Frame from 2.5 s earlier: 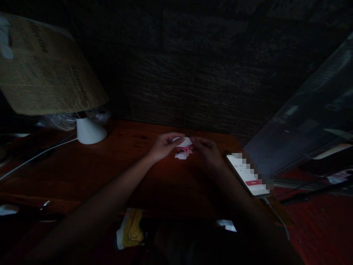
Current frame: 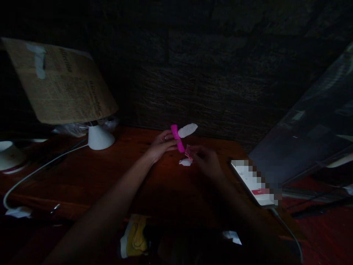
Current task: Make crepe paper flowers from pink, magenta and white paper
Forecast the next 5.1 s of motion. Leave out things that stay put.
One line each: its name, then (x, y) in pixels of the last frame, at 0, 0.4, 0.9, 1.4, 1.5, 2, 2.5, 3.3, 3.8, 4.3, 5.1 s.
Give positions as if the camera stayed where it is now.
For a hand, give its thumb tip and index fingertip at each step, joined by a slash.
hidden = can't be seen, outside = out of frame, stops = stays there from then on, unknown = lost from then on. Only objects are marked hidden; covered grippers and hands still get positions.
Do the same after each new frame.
white crepe paper petal: (188, 130) (181, 130) (176, 145) hidden hidden hidden (177, 144) stops
white crepe paper piece: (185, 162) (185, 163) (185, 164) (191, 147) (191, 148) (189, 146) (189, 150) (186, 154) (168, 131) (190, 145) (187, 151)
folded magenta crepe paper strip: (178, 138) (172, 139) (169, 150) (164, 144) stops
left hand: (179, 142)/(177, 134) (175, 139)/(172, 135) (173, 148)/(169, 148) (191, 153)/(189, 153) (193, 155)/(190, 155) (192, 151)/(188, 156) (194, 154)/(193, 157) (195, 158)/(195, 162) (174, 130)/(176, 129) (193, 145)/(193, 150) (190, 143)/(192, 145)
right hand: (188, 153)/(187, 150) (184, 166)/(179, 162) (186, 167)/(181, 166) (195, 144)/(195, 143) (194, 145)/(195, 145) (191, 149)/(191, 151) (189, 151)/(189, 153) (191, 151)/(192, 156) (193, 146)/(190, 149) (189, 151)/(185, 156) (189, 150)/(188, 159)

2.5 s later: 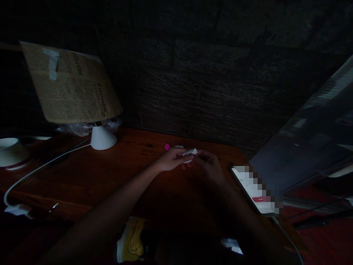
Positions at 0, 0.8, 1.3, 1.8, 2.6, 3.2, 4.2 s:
white crepe paper piece: (190, 154) (187, 157) (170, 134) (191, 148) (189, 155) (188, 157) (194, 155)
left hand: (195, 158)/(195, 160) (196, 162)/(196, 166) (176, 133)/(178, 132) (195, 149)/(194, 154) (192, 147)/(194, 149) (191, 146)/(194, 147) (197, 158)/(189, 163)
right hand: (191, 155)/(190, 157) (192, 154)/(193, 159) (195, 149)/(192, 153) (190, 155)/(186, 159) (191, 153)/(189, 163) (188, 156)/(187, 164) (197, 148)/(195, 154)

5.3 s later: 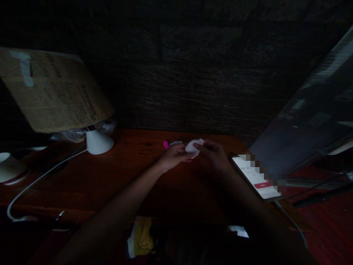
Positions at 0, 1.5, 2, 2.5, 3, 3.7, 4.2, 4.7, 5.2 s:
white crepe paper piece: (194, 147) (202, 146) (198, 146) (197, 149) (197, 153) (195, 157) (169, 136) (155, 139) (165, 141)
folded magenta crepe paper strip: (166, 145) (166, 145) (166, 145) (166, 145) (166, 145) (166, 145) (166, 145) (165, 149) (160, 158)
left hand: (196, 155)/(194, 152) (198, 151)/(197, 150) (191, 144)/(189, 142) (192, 145)/(191, 143) (193, 148)/(195, 147) (193, 148)/(194, 154) (166, 128)/(167, 131) (165, 136)/(161, 141) (175, 144)/(175, 143)
right hand: (194, 146)/(196, 149) (199, 147)/(197, 146) (196, 148)/(193, 148) (198, 143)/(196, 143) (198, 144)/(195, 145) (194, 149)/(191, 146) (196, 142)/(193, 138) unknown

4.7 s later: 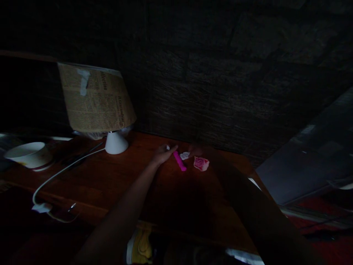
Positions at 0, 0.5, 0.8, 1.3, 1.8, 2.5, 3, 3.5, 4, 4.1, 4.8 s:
white crepe paper petal: (187, 156) (186, 156) (188, 160) (190, 154) (180, 150) stops
white crepe paper piece: (168, 148) (178, 152) (181, 156) (180, 151) (169, 143) (187, 149) (190, 154) (206, 163) hidden hidden hidden
folded magenta crepe paper strip: (180, 161) (176, 170) (181, 174) (185, 170) (176, 161) (177, 158) stops
left hand: (177, 146)/(172, 151) (187, 156)/(187, 155) (191, 161)/(187, 161) (189, 154)/(186, 156) (178, 141)/(176, 145) (184, 142)/(186, 142) (195, 158)/(195, 148) (207, 169)/(210, 153) (203, 165)/(204, 165) (205, 169)/(206, 169) (205, 171)/(205, 174)

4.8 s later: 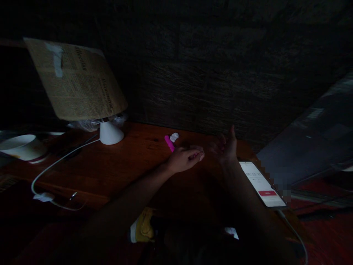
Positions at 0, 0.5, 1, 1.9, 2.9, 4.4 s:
white crepe paper piece: hidden hidden (211, 140) (193, 139) (187, 139) (191, 144)
left hand: (201, 155)/(201, 159) (203, 152)/(202, 152) (194, 141)/(193, 148) (197, 141)/(195, 134) (190, 135)/(193, 136) (190, 137)/(191, 138)
right hand: (232, 121)/(223, 142) (228, 123)/(217, 145) (212, 124)/(206, 139) (197, 134)/(196, 127) (189, 142)/(187, 137) (192, 139)/(190, 137)

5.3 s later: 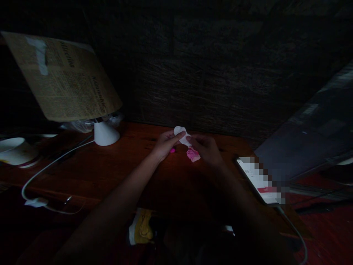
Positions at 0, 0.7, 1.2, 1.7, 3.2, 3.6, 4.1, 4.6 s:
white crepe paper piece: (182, 135) (180, 135) (185, 133) (189, 136) (194, 141) (193, 139) (184, 130) (183, 132)
left hand: (186, 132)/(185, 134) (186, 132)/(183, 134) (188, 136)/(186, 135) (193, 143)/(192, 139) (194, 143)/(193, 145) (193, 141)/(192, 142) (186, 134)/(184, 135) (187, 137)/(186, 136)
right hand: (187, 138)/(185, 140) (179, 144)/(179, 144) (186, 136)/(185, 139) (190, 135)/(189, 137) (194, 133)/(193, 136) (195, 132)/(192, 135) (187, 142)/(185, 139) (189, 139)/(187, 138)

